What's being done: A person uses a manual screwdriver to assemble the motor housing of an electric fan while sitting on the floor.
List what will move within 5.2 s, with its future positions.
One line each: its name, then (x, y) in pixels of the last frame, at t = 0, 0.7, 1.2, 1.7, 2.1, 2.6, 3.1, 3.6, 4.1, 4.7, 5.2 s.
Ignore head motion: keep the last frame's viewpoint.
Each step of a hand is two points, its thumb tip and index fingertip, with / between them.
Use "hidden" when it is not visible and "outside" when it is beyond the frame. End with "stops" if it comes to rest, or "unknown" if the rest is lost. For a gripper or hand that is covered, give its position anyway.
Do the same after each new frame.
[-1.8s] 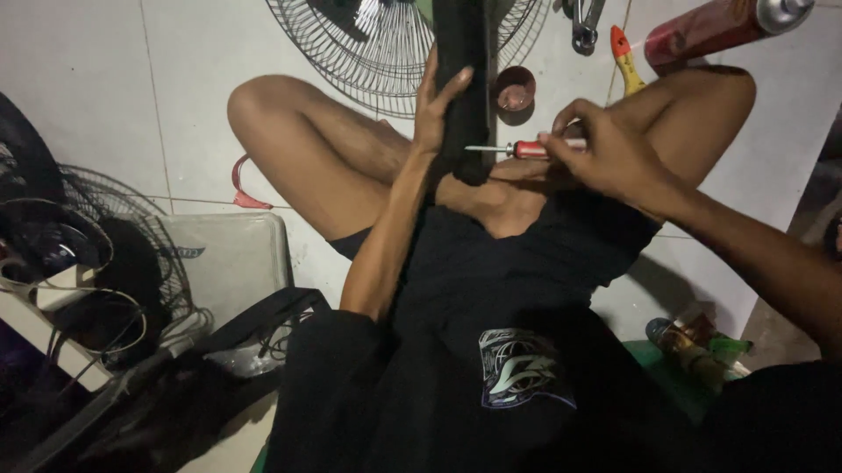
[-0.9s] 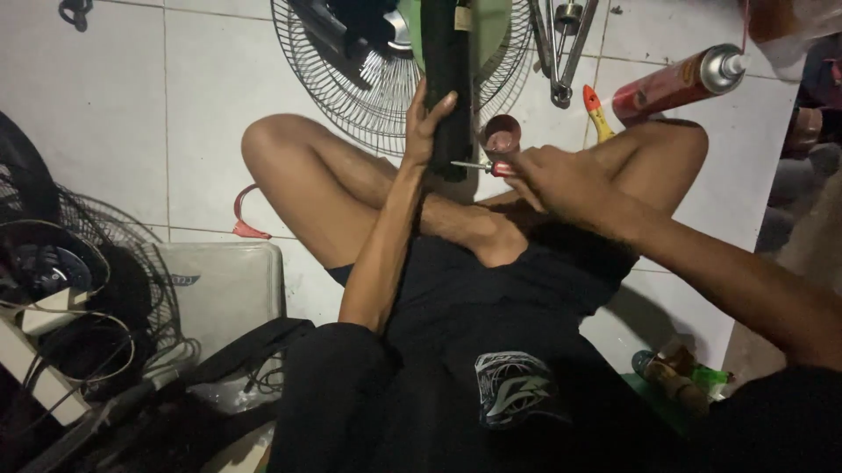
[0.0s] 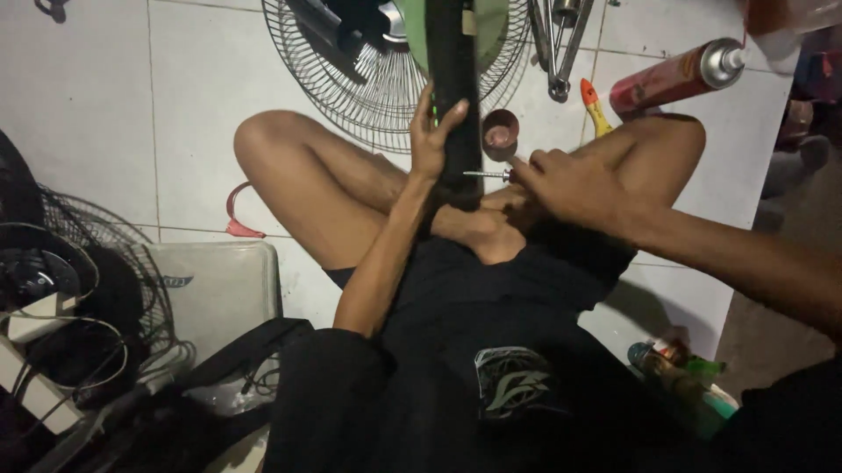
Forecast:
black fan stand column: (454, 81) (468, 72) (458, 82) (474, 73) (457, 53) (488, 42) (459, 38) (480, 56) (446, 47) (483, 59) (451, 58)
screwdriver with stars-and-stripes handle: (510, 175) (515, 201) (516, 194) (514, 199) (519, 187) (545, 211) (521, 182) (546, 213) (520, 184) (529, 213) (527, 187)
left hand: (464, 110)/(445, 76) (475, 132)/(453, 71) (470, 122)/(450, 82) (483, 133)/(446, 67) (478, 112)/(441, 64) (494, 129)/(465, 72) (477, 109)/(443, 65) (496, 131)/(465, 75) (472, 109)/(435, 64) (503, 134)/(467, 74) (475, 114)/(439, 69)
right hand: (530, 182)/(521, 156) (512, 195)/(523, 221) (542, 190)/(522, 169) (519, 202)/(522, 208) (526, 193)/(522, 171) (513, 201)/(524, 222) (534, 187)/(535, 179) (525, 205)/(536, 228) (534, 188)/(530, 172) (527, 227)/(523, 233) (541, 196)/(541, 163)

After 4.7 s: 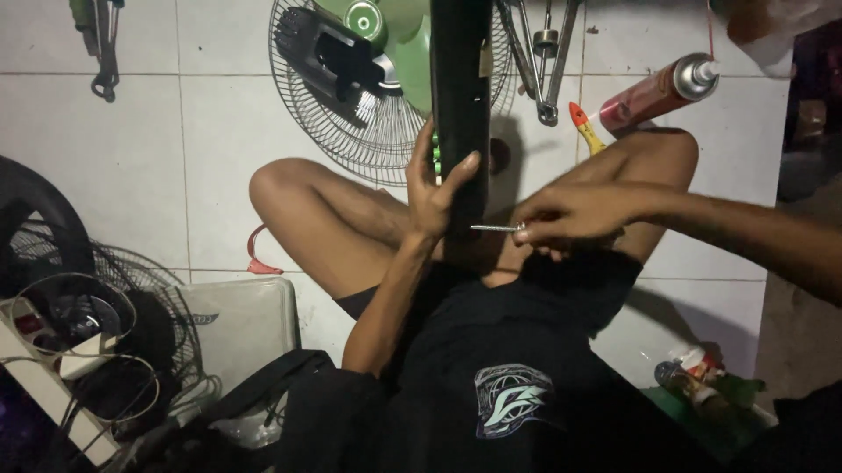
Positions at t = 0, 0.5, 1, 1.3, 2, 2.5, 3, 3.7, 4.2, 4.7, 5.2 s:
black fan stand column: (462, 96) (435, 97) (449, 110) (432, 105) (442, 105) (425, 103) (446, 112) (437, 147) (439, 166) (468, 182) (466, 183)
screwdriver with stars-and-stripes handle: (525, 230) (520, 206) (523, 230) (538, 227) (530, 231) (517, 217) (544, 249) (536, 121) (517, 123) (517, 140) (517, 140)
left hand: (487, 160)/(450, 110) (462, 144)/(427, 108) (460, 160)/(448, 119) (446, 156)/(438, 122) (462, 160)/(438, 117) (449, 153)/(424, 119) (476, 186)/(438, 133) (459, 230)/(477, 171) (444, 263)/(446, 195) (465, 270)/(494, 204) (442, 243)/(488, 215)
right hand: (523, 244)/(522, 250) (535, 213)/(530, 183) (534, 231)/(557, 248) (527, 208)/(552, 215) (544, 231)/(548, 252) (532, 215)/(516, 193) (517, 235)/(540, 266) (528, 131)/(539, 121) (518, 133)/(532, 127) (518, 220)/(511, 172) (539, 339)/(504, 296)

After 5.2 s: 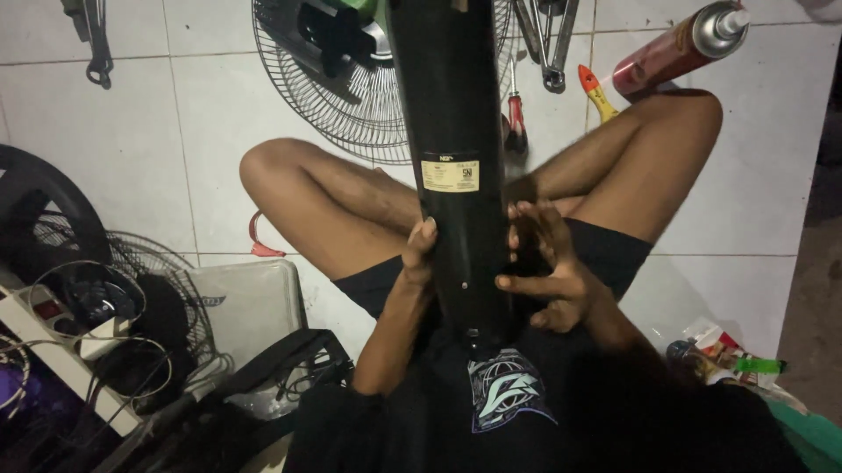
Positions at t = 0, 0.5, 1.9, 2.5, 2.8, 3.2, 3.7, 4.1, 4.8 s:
black fan stand column: (455, 160) (457, 168) (353, 179) (433, 199) (448, 208) (368, 161) (404, 150) (395, 152) (407, 152)
left hand: (429, 226)/(480, 195) (439, 231)/(461, 195) (419, 243)/(411, 237) (427, 253)/(422, 241) (431, 251)/(427, 234) (437, 197)/(420, 183) (394, 173)/(390, 147) (381, 170)/(421, 142) (398, 172)/(434, 145)
right hand: (531, 324)/(497, 279) (530, 324)/(497, 288) (525, 212)/(520, 158) (511, 91)/(526, 48) (515, 57)/(508, 51) (514, 133)/(531, 129) (494, 163)/(489, 143) (481, 161)/(491, 143) (480, 145)/(479, 137)

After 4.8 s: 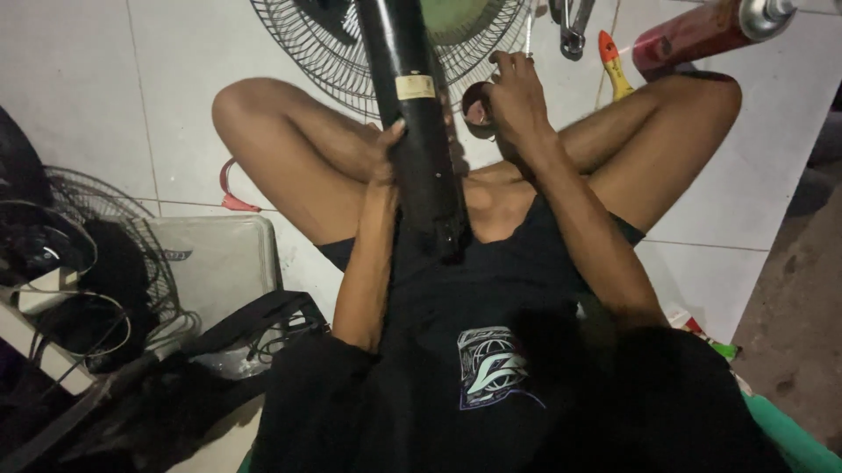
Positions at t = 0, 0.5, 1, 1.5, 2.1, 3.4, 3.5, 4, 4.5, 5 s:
black fan stand column: (412, 105) (421, 115) (477, 128) (482, 137) (475, 140) (489, 141) (488, 141) (483, 135) (480, 132) (478, 95)
left hand: (401, 128)/(442, 99) (435, 158)/(472, 118) (465, 203)/(492, 143) (462, 208)/(503, 156) (452, 218)/(500, 150) (485, 218)/(485, 137) (491, 220)/(483, 127) (498, 213)/(461, 107) (503, 214)/(459, 108) (493, 159)/(482, 75)
right hand: (487, 103)/(487, 94) (480, 118)/(482, 105) (507, 106)/(522, 70) (504, 111)/(511, 87) (520, 114)/(522, 94) (513, 187)/(512, 170) (504, 197)/(500, 184) (493, 186)/(493, 180) (500, 189)/(496, 176) (512, 124)/(492, 102)

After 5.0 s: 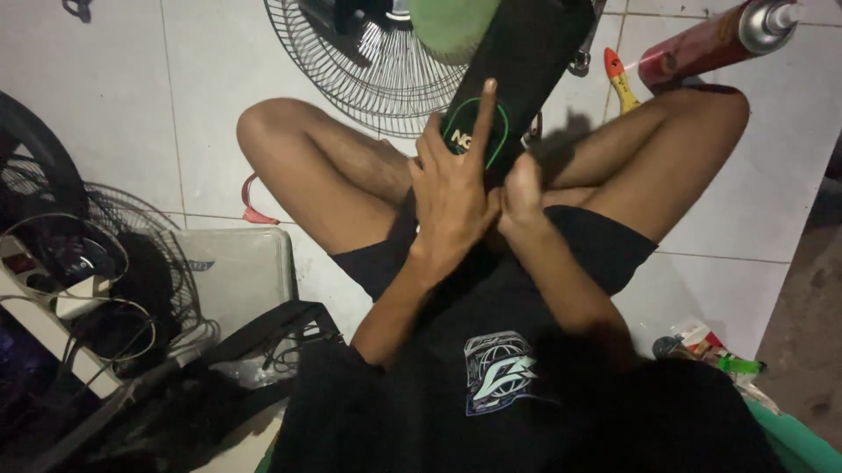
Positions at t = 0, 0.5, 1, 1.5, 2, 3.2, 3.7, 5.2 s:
black fan stand column: (487, 112) (465, 123) (480, 124) (483, 127) (470, 124) (447, 115) (453, 130) (479, 134)
screwdriver with stars-and-stripes handle: (535, 127) (535, 127) (535, 127) (535, 127) (535, 127) (535, 127) (538, 93) (595, 202)
left hand: (502, 173)/(490, 92) (495, 182)/(444, 80) (515, 193)/(455, 96) (527, 197)/(446, 104) (524, 195)/(429, 110) (511, 209)/(459, 132) (518, 215)/(499, 152) (501, 208)/(465, 115)
right hand: (520, 138)/(501, 118) (519, 157)/(512, 135) (560, 147)/(539, 122) (522, 181)/(536, 174) (513, 178)/(518, 172) (517, 204)/(506, 184) (525, 136)/(551, 102) (624, 217)/(560, 192)

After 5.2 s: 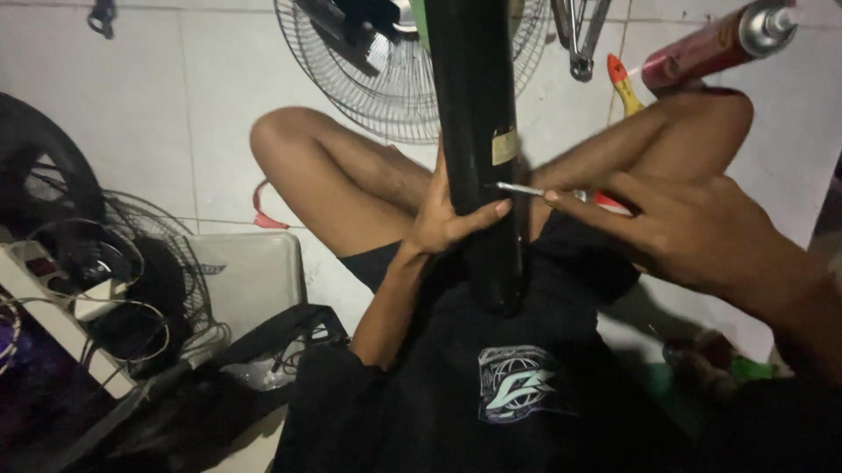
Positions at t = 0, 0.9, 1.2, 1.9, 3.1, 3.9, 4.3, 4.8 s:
black fan stand column: (479, 138) (493, 150) (486, 148) (483, 147) (498, 153) (495, 152) (503, 154) (502, 158)
screwdriver with stars-and-stripes handle: (589, 198) (586, 203) (580, 196) (607, 182) (618, 180) (627, 183) (634, 190) (628, 205)
left hand: (502, 209)/(465, 120) (510, 219)/(473, 121) (506, 216)/(468, 121) (502, 212)/(470, 125) (507, 219)/(487, 130) (507, 218)/(488, 129) (513, 222)/(494, 132) (512, 224)/(492, 134)
right hand: (624, 217)/(559, 192) (651, 221)/(546, 188) (624, 230)/(559, 176) (612, 205)/(636, 138) (755, 230)/(717, 124) (727, 233)/(729, 167) (700, 240)/(741, 190) (677, 262)/(724, 214)

